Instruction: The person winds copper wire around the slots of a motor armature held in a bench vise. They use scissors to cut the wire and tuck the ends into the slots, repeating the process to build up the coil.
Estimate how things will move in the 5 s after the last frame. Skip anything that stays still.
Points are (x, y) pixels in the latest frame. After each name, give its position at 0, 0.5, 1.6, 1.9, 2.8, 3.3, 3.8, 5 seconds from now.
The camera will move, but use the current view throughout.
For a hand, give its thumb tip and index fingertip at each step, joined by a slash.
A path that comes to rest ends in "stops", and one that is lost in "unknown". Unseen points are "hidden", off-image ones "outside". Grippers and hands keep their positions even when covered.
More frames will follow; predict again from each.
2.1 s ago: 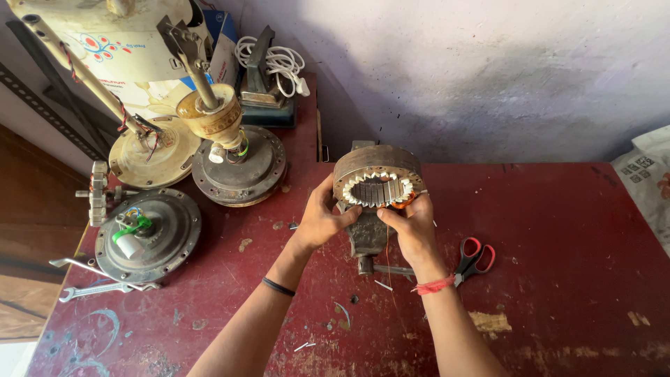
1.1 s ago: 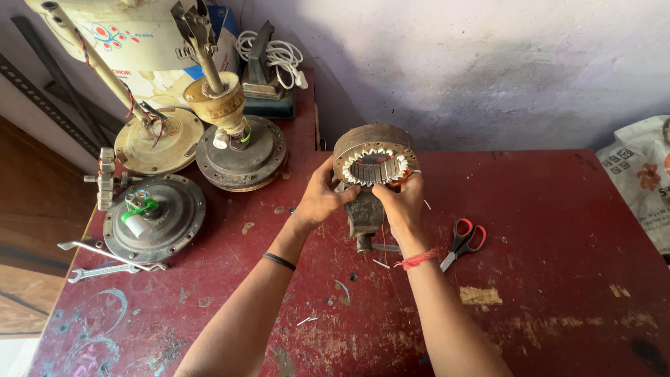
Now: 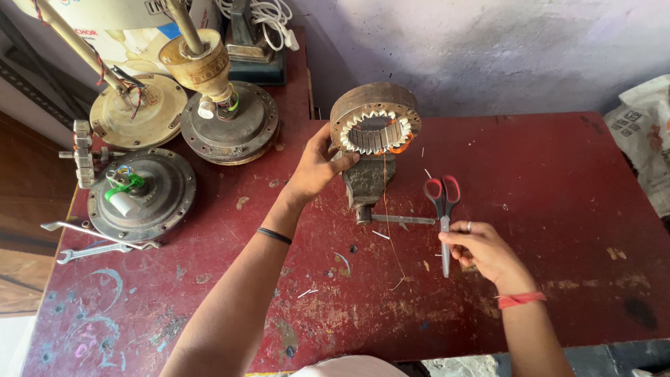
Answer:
red and black scissors: (445, 218) (430, 116) (371, 106) (368, 106) (406, 113) (401, 115) (425, 118) (407, 141)
right hand: (444, 236)/(445, 239) (408, 141)/(400, 142) (372, 131)/(372, 132) (371, 132)/(377, 132) (390, 134)/(383, 133) (385, 136)/(382, 135) (394, 139)/(386, 141) (400, 151)/(386, 150)

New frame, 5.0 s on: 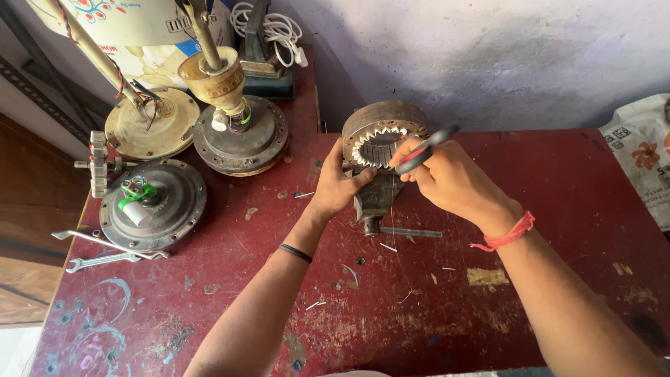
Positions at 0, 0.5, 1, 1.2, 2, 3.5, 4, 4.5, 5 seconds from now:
red and black scissors: (419, 155) (447, 187) (450, 213) (447, 201) (495, 184) (478, 244) stops
copper wire strand: (394, 236) (394, 236) (394, 236) (394, 236) (394, 236) (396, 226) (383, 256) (382, 269) (384, 273)
left hand: (373, 171)/(365, 142) (376, 170)/(368, 141) (375, 170)/(368, 140) (375, 168)/(367, 138) (373, 168)/(367, 136) (370, 172)/(369, 143) (373, 175)/(352, 127) (394, 225)/(404, 204) (390, 224)/(403, 205)
right hand: (411, 165)/(398, 164) (419, 181)/(413, 176) (415, 192)/(418, 189) (417, 187)/(416, 184) (458, 179)/(455, 174) (399, 235)/(397, 240) (394, 323)/(391, 330) (390, 329)/(388, 336) (394, 312)/(389, 321)

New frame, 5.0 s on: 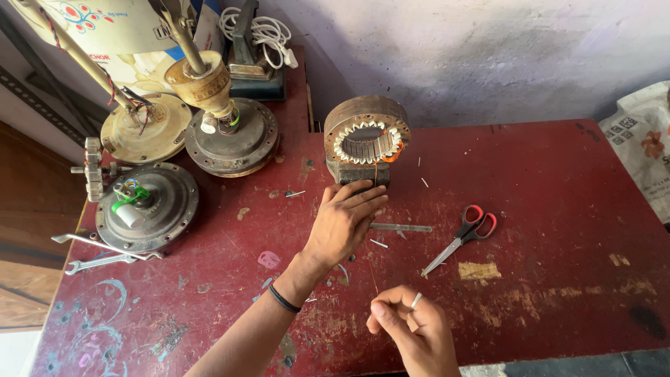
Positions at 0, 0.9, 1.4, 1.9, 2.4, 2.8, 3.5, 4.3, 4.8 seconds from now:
copper wire strand: (372, 267) (416, 204) (378, 232) (378, 232) (378, 232) (372, 242) (381, 241) (398, 244) (393, 234)
left hand: (374, 217)/(385, 198) (375, 209)/(380, 192) (310, 171)/(303, 158) (360, 156)/(336, 99) (366, 165)/(360, 125) (366, 165)/(362, 133) (365, 163)/(360, 130) (343, 196)/(356, 163) (368, 206)/(380, 179)
right hand: (379, 304)/(374, 313) (418, 195)/(414, 196) (421, 223)/(424, 189) (369, 191)/(377, 172) (360, 224)/(366, 208) (363, 252)/(385, 245) (393, 284)/(388, 290) (429, 278)/(423, 281) (418, 268)/(421, 268)

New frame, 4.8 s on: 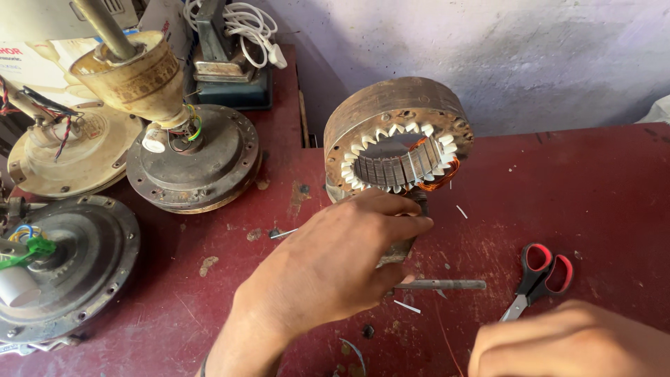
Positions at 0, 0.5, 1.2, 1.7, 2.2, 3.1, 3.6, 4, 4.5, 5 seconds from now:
copper wire strand: (435, 309) (448, 188) (422, 284) (418, 276) (430, 275) (422, 260) (421, 259) (423, 258) (424, 256) (433, 265)
left hand: (404, 276)/(420, 228) (406, 255)/(411, 234) (383, 201)/(378, 146) (372, 175)/(384, 161) (377, 201)/(382, 164) (377, 208)/(379, 144) (381, 210)/(377, 137) (386, 211)/(372, 134) (382, 216)/(380, 145) (385, 214)/(385, 154)
right hand: outside (477, 217)/(454, 188) (419, 194)/(401, 154) (414, 186)/(401, 150) (414, 208)/(411, 183) (413, 200)/(413, 181) (414, 196)/(416, 180) (422, 193)/(428, 178) (421, 202)/(424, 188) (430, 226)/(434, 224)

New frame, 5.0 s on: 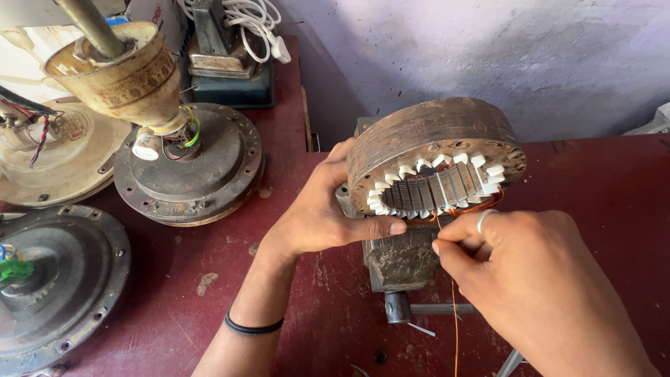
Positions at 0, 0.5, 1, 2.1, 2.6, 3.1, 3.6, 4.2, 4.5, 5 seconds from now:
red and black scissors: (511, 363) (511, 363) (511, 363) (511, 363) (511, 363) (511, 363) (511, 363) (511, 363) (511, 363) (530, 285)
copper wire strand: (454, 298) (450, 296) (441, 293) stops
left hand: (399, 236)/(402, 168) (393, 236)/(400, 162) (394, 240)/(394, 165) (394, 232)/(402, 159) (392, 229)/(397, 167) (387, 228)/(397, 160) (386, 226)/(399, 145) (392, 233)/(394, 131) (391, 228)/(395, 135) (397, 231)/(395, 141)
right hand: (449, 251)/(452, 246) (438, 255)/(443, 250) (436, 245)/(439, 234) (465, 227)/(464, 129) (439, 222)/(436, 138) (435, 222)/(428, 147) (431, 224)/(423, 153) (477, 203)/(476, 133) (516, 280)/(550, 320) (511, 308)/(519, 310)

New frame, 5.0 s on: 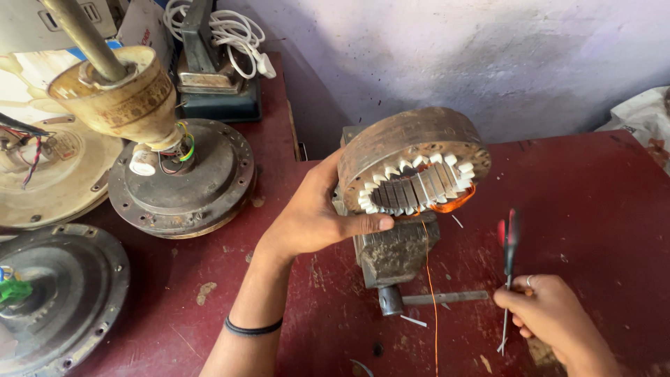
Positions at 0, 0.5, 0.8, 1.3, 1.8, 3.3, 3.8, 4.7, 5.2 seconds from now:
red and black scissors: (509, 267) (510, 56) (445, 68) (436, 68) (438, 60) (427, 64) (424, 62) (422, 63) (500, 77)
left hand: (391, 227)/(384, 146) (388, 226)/(380, 144) (389, 228)/(381, 146) (388, 228)/(380, 145) (390, 230)/(383, 152) (387, 232)/(387, 159) (387, 231)/(387, 162) (388, 230)/(392, 160) (385, 231)/(379, 140)
right hand: (497, 296)/(504, 298) (475, 91)/(460, 96) (418, 113)/(409, 120) (411, 112)/(405, 124) (413, 123)/(406, 129) (408, 119)/(405, 127) (414, 113)/(410, 118) (416, 113)/(413, 121) (516, 78)/(501, 84)

